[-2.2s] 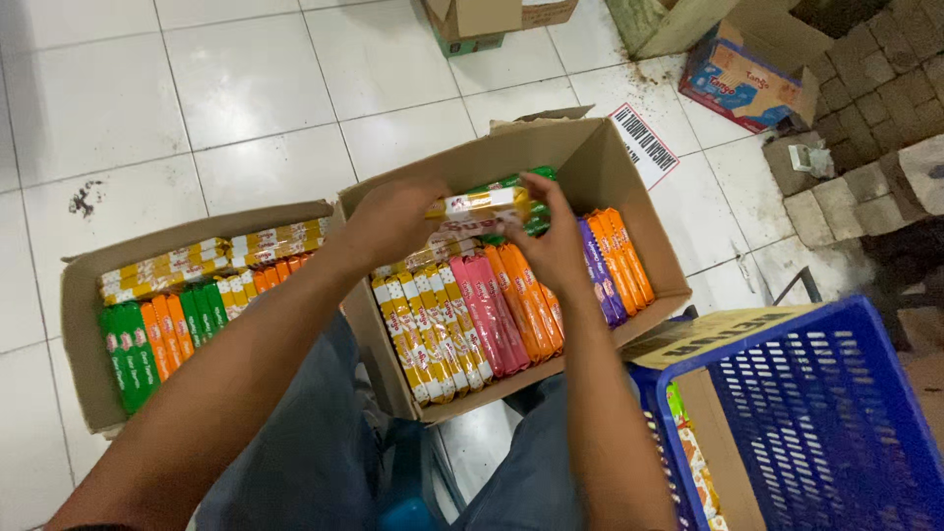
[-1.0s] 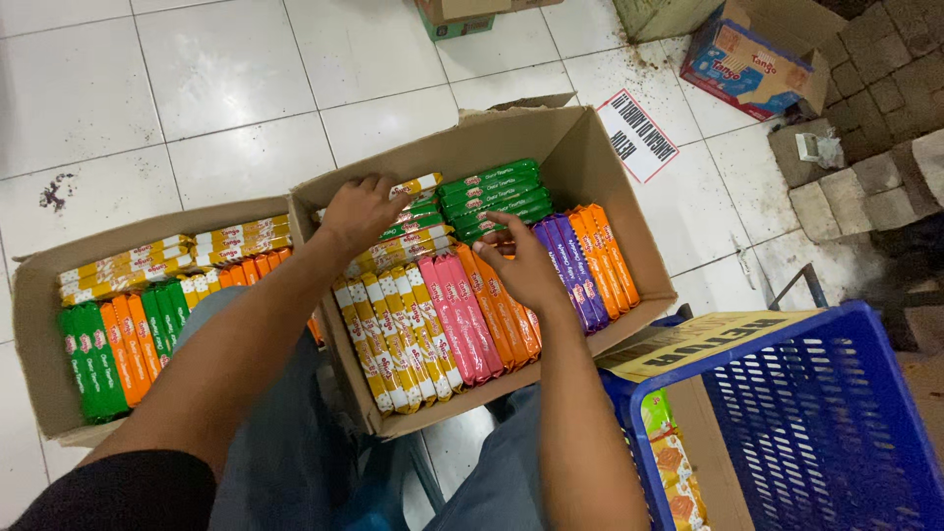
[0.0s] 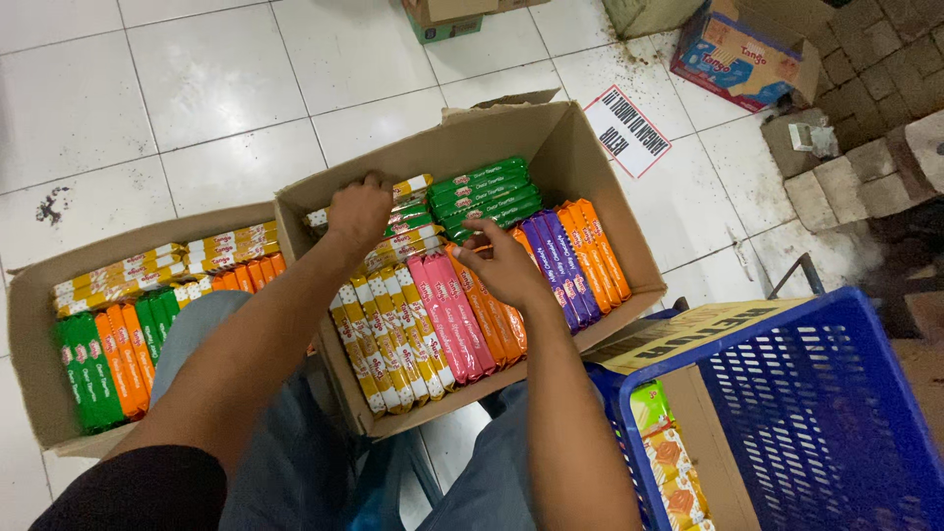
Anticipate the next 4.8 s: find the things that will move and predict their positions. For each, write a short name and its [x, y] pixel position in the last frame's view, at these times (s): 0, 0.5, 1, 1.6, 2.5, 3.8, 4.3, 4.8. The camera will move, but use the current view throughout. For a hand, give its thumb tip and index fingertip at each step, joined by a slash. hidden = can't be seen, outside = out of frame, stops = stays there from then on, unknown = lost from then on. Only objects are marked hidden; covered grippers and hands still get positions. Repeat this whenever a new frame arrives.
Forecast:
yellow and white wafer pack: [369, 201] [368, 198] [382, 234] stops
lime green Tango wafer pack: [649, 406] [649, 406] [649, 406] [649, 406] [649, 406] outside [501, 174] [508, 174]
left hand: [377, 208]/[381, 196] [377, 202]/[383, 191] [395, 271]/[395, 271] [676, 512]/[668, 491] [680, 486]/[651, 474] [566, 344]/[577, 333] [377, 253]/[381, 240] [372, 244]/[381, 220]
right hand: [455, 252]/[464, 225] [453, 251]/[462, 226] [453, 254]/[464, 228] [726, 366]/[738, 340] outside outside [526, 188]/[560, 162] [525, 185]/[550, 168]

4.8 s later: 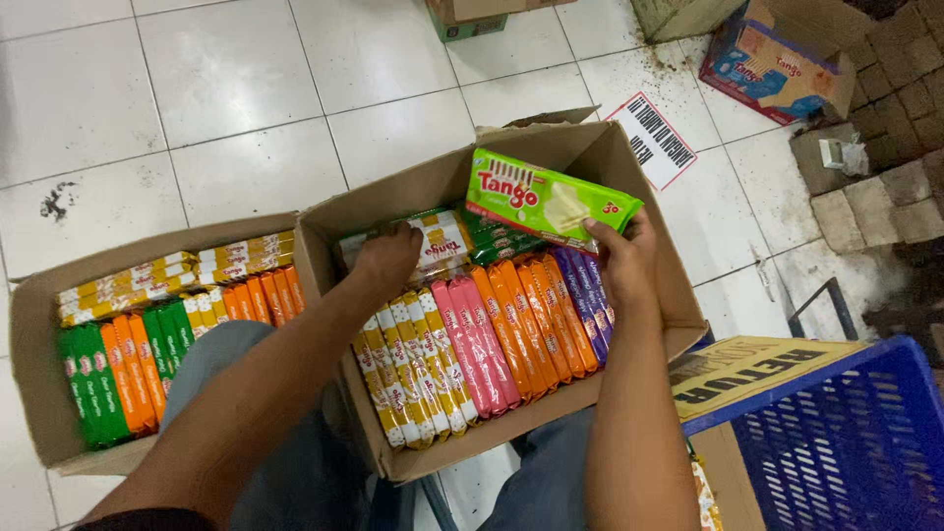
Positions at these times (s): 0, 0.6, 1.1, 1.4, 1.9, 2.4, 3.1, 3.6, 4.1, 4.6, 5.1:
yellow and white wafer pack: [410, 248] [405, 209] stops
lime green Tango wafer pack: [550, 201] [484, 232] [402, 232] stops
yellow and white wafer pack: [692, 522] [692, 522] [692, 522] [692, 522] [692, 522] [692, 522] [692, 522] [692, 522] outside outside outside
left hand: [399, 263]/[409, 239] [395, 227]/[406, 210] [319, 224]/[330, 190] [332, 226]/[335, 187] [375, 280]/[364, 278] [375, 277]/[367, 282] outside outside outside outside outside
right hand: [575, 221]/[602, 202] [531, 247]/[539, 213] [447, 243]/[439, 210] [429, 232]/[431, 207] [433, 228]/[457, 194] [476, 214]/[480, 181] [816, 504]/[838, 475] outside [716, 509]/[724, 495] outside outside

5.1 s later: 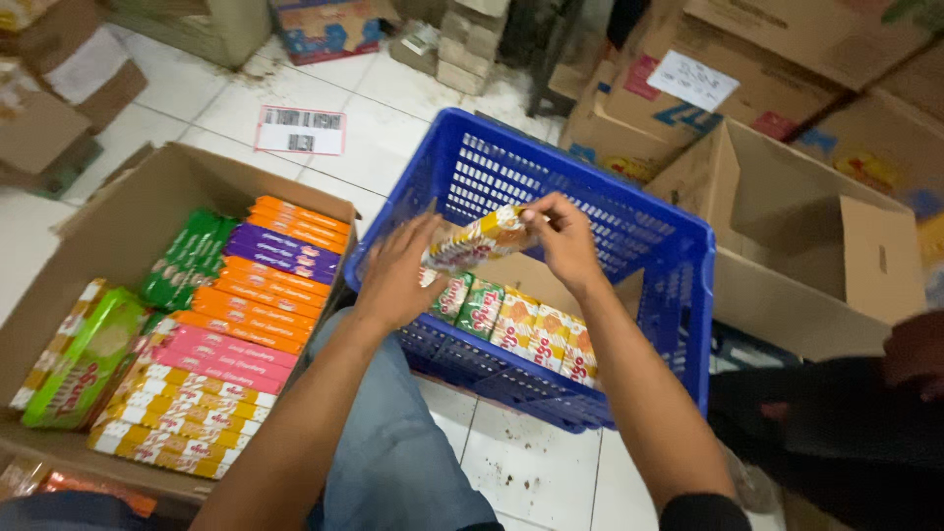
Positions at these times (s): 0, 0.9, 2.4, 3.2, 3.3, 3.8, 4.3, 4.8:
yellow and white wafer pack: [479, 239] [102, 313] [114, 337] [100, 354] stops
left hand: [443, 281]/[439, 218] [82, 345]/[69, 326] [118, 352]/[80, 325] [108, 364]/[101, 311] [102, 357]/[89, 313] [113, 355]/[92, 318] [108, 355]/[87, 317] [109, 354]/[96, 325]
right hand: [525, 213]/[527, 212] [180, 309]/[189, 285] [178, 320]/[179, 298] [176, 328]/[176, 307] stops

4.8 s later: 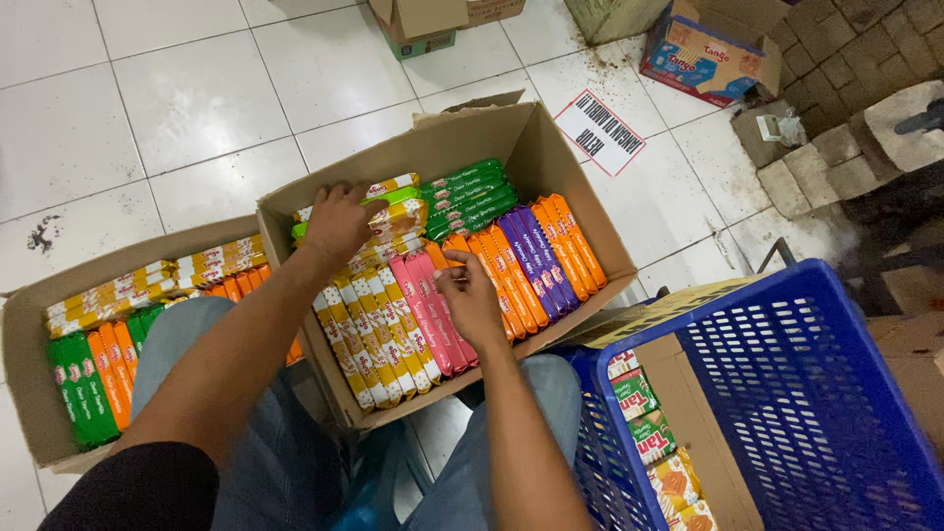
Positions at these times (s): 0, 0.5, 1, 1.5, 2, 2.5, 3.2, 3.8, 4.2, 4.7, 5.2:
yellow and white wafer pack: [673, 479] [673, 479] [673, 479] [673, 479] [673, 479] [660, 498] outside [485, 194] [396, 213] [366, 235] [543, 294]
left hand: [371, 233]/[381, 206] [374, 234]/[382, 202] [403, 225]/[392, 184] [700, 413]/[738, 365] [698, 505]/[695, 473] [704, 505]/[707, 481] [748, 530]/[798, 478] [433, 217]/[436, 179] [376, 230]/[378, 209] [345, 257]/[366, 200] [514, 296]/[565, 274]
right hand: [439, 275]/[447, 255] [441, 276]/[448, 256] [441, 275]/[447, 256] [691, 368]/[704, 349] [703, 509]/[703, 497] [707, 475]/[701, 467] outside [587, 259]/[587, 246] [443, 269]/[457, 252] [439, 281]/[446, 263] [582, 384]/[597, 370]

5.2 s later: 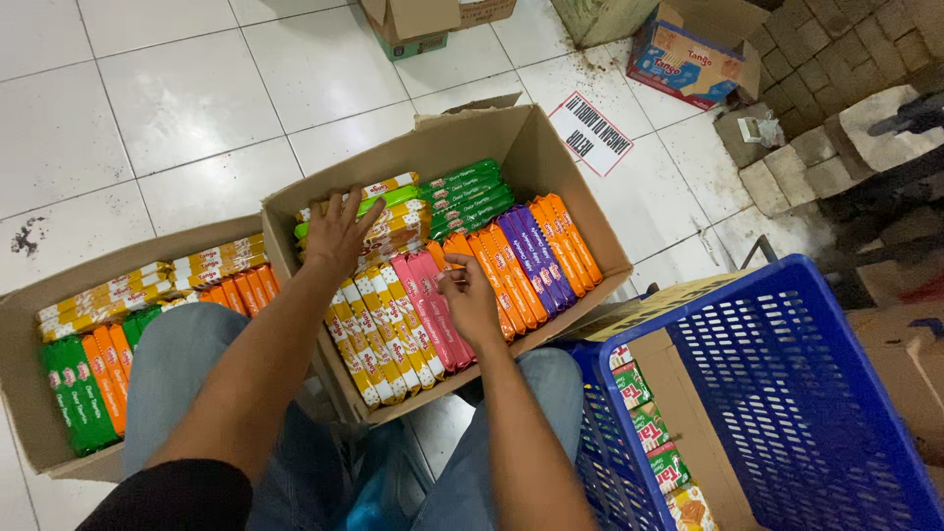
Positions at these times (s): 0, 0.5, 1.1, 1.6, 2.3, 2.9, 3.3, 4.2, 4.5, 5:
yellow and white wafer pack: [372, 233] [114, 302] stops
yellow and white wafer pack: [681, 344] [681, 344] [681, 344] [645, 365] [653, 340] [691, 252] [404, 240] [129, 304] [137, 306] [259, 226]
left hand: [354, 253]/[377, 204] [425, 253]/[419, 210] [562, 310]/[567, 254] [600, 327]/[568, 318] [607, 324]/[574, 315] [627, 324]/[639, 245] [355, 251]/[351, 160] [130, 316]/[135, 291] [152, 305]/[143, 280] [260, 237]/[248, 191]
right hand: [442, 278]/[447, 258] [467, 265]/[460, 248] [574, 241]/[577, 222] [660, 318]/[665, 309] [668, 327]/[681, 298] [697, 276]/[731, 244] [433, 253]/[463, 201] [243, 310]/[245, 268] [247, 308]/[249, 269] [345, 278]/[362, 248]

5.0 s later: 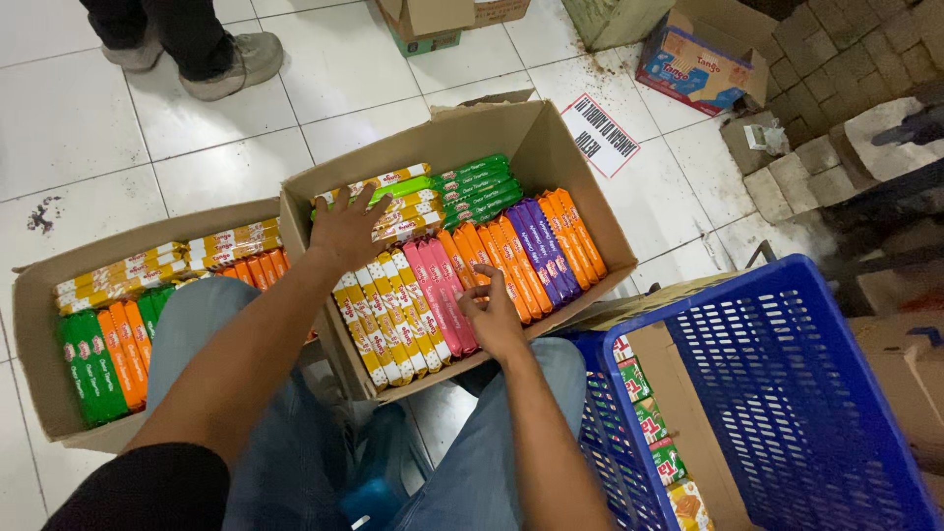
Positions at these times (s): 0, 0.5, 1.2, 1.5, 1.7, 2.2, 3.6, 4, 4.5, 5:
yellow and white wafer pack: [709, 421] [709, 421] [709, 421] [709, 421] [709, 421] [686, 420] [326, 128] [322, 127] [320, 151] [315, 151]
left hand: [386, 243]/[385, 201] [376, 253]/[378, 210] [547, 337]/[530, 330] [632, 357]/[613, 345] [637, 354]/[601, 355] [635, 355]/[603, 353] [300, 170]/[293, 159] [309, 153]/[305, 152] [316, 173]/[313, 156] [321, 173]/[327, 140]
right hand: [459, 297]/[476, 272] [462, 293]/[474, 273] [494, 410]/[500, 347] [628, 425]/[610, 401] [699, 343]/[697, 325] [662, 375]/[674, 350] [392, 179]/[420, 150] [370, 211]/[374, 190] [366, 221]/[362, 204] [377, 232]/[360, 213]

